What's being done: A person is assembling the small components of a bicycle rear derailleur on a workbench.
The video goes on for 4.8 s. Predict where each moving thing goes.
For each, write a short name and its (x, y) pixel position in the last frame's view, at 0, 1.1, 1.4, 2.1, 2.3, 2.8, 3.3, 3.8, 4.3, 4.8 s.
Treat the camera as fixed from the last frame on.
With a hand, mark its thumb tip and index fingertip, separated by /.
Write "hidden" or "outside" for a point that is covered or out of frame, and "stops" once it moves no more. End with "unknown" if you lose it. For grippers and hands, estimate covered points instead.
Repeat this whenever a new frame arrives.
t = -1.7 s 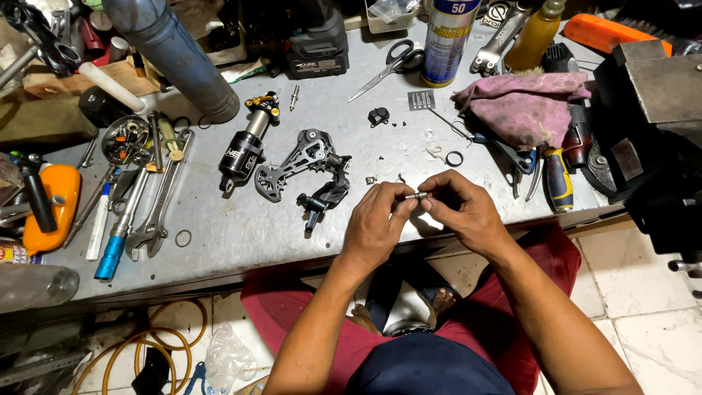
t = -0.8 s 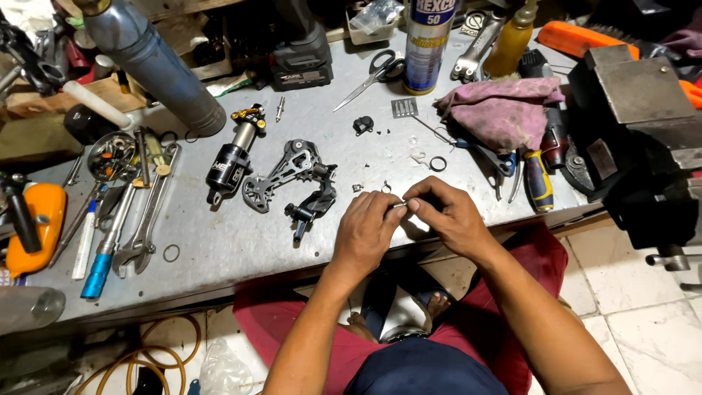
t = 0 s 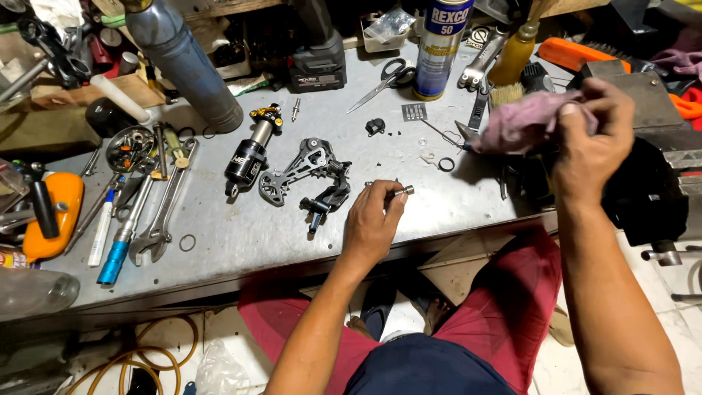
small cylindrical metal shaft: (404, 191) (413, 202) (416, 202) (411, 193) (420, 202) (414, 195) (407, 192) (409, 198) (390, 167) (375, 172)
pink rag: (526, 123) (434, 230) (432, 230) (434, 228) (436, 233) (436, 228) (473, 230) (685, 149) (691, 73) (691, 73)
left hand: (402, 198)/(398, 191) (415, 208)/(413, 198) (417, 207)/(411, 206) (408, 199)/(408, 192) (419, 206)/(417, 195) (409, 198)/(414, 194) (406, 197)/(406, 190) (407, 204)/(407, 199) (386, 173)/(386, 168) (372, 178)/(372, 171)
right hand: (572, 106)/(585, 111) (420, 213)/(423, 195) (423, 214)/(425, 199) (440, 196)/(436, 192) (433, 206)/(434, 199) (438, 198)/(432, 191) (445, 237)/(437, 223) (695, 68)/(691, 60) (484, 157)/(480, 135) (399, 188)/(407, 179)

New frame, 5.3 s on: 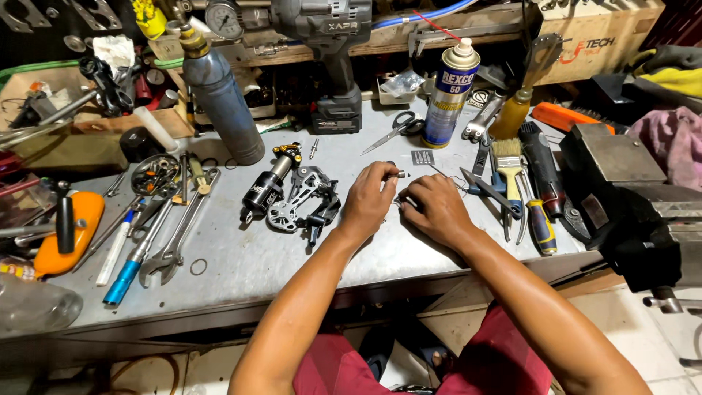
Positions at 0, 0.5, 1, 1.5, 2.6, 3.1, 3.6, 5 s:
Rexco 50 spray can: (450, 97) (450, 97) (450, 97) (450, 97) (450, 97) (450, 97) (450, 97) (499, 255)
right hand: (402, 205)/(407, 197) (450, 159)/(453, 157) (427, 163)/(433, 158) (404, 183)/(402, 173) (405, 181)/(402, 170) (404, 183)/(402, 172) (405, 184)/(405, 173) (481, 236)/(499, 176)

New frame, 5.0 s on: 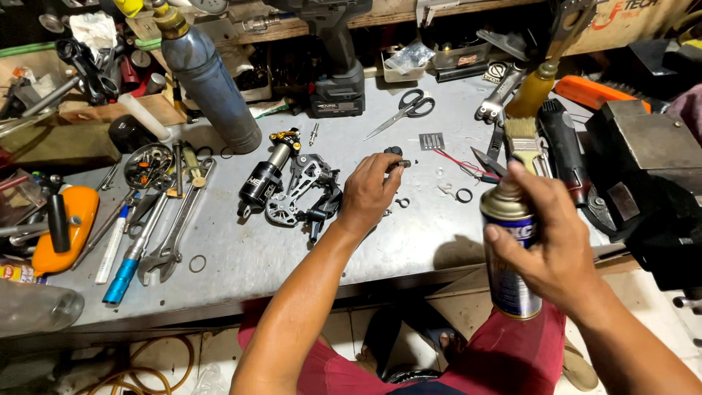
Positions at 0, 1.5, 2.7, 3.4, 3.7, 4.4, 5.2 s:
Rexco 50 spray can: (511, 250) (485, 260) (488, 260) (505, 237) (545, 124) (474, 75) (477, 73)
left hand: (399, 170)/(398, 161) (408, 174)/(406, 169) (408, 175)/(406, 170) (404, 175)/(403, 167) (405, 174)/(404, 165) (405, 175)/(405, 166) (414, 173)/(414, 166)
right hand: (493, 235)/(516, 168) (452, 239)/(462, 192) (453, 238)/(464, 191) (492, 214)/(521, 156) (563, 94)/(650, 9) (470, 47)/(498, 8) (412, 182)/(414, 167)

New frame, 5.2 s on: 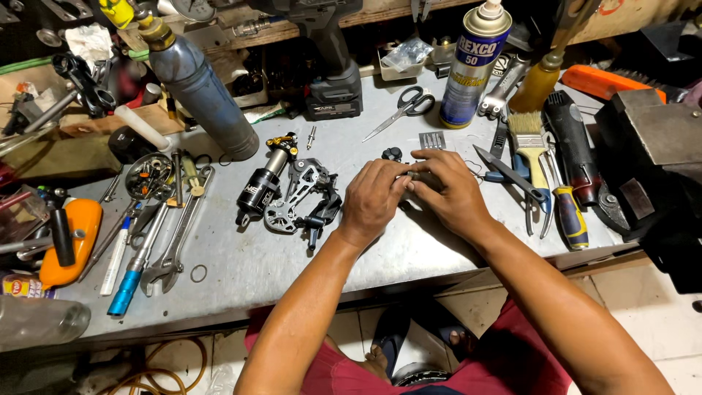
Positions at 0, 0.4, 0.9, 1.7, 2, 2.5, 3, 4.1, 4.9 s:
left hand: (410, 176)/(410, 168) (410, 176)/(413, 167) (406, 174)/(409, 167) (409, 177)/(408, 169) (410, 180)/(410, 175) (410, 184)/(407, 182) (411, 182)/(414, 175) (413, 183)/(409, 179) (412, 180)/(405, 176)

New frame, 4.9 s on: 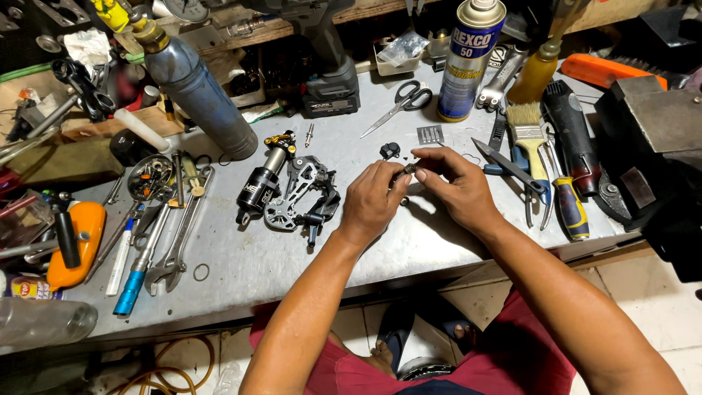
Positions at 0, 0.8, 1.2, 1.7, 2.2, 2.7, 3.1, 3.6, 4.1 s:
right hand: (418, 173)/(415, 152) (417, 176)/(417, 164) (414, 180)/(417, 165) (415, 181)/(418, 167) (416, 180)/(417, 167) stops

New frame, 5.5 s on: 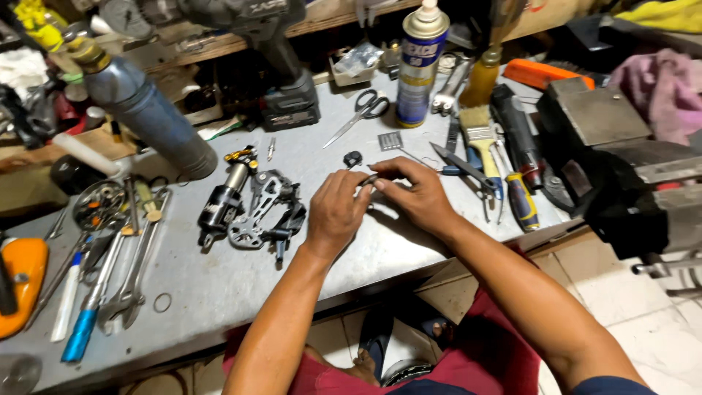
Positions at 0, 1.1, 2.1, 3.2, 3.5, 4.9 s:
small cylindrical metal shaft: (369, 180) (396, 194) hidden (349, 221) (350, 222) (371, 225)
pink rag: (661, 92) outside (442, 338) hidden hidden (597, 104)
left hand: (371, 185)/(368, 180) (396, 200)/(393, 193) (425, 282)/(421, 289) (352, 230)/(342, 230) (352, 231)/(343, 230) (316, 222)/(305, 189)
right hand: (375, 182)/(375, 168) (645, 171)/(630, 161) (433, 270)/(429, 273) unknown

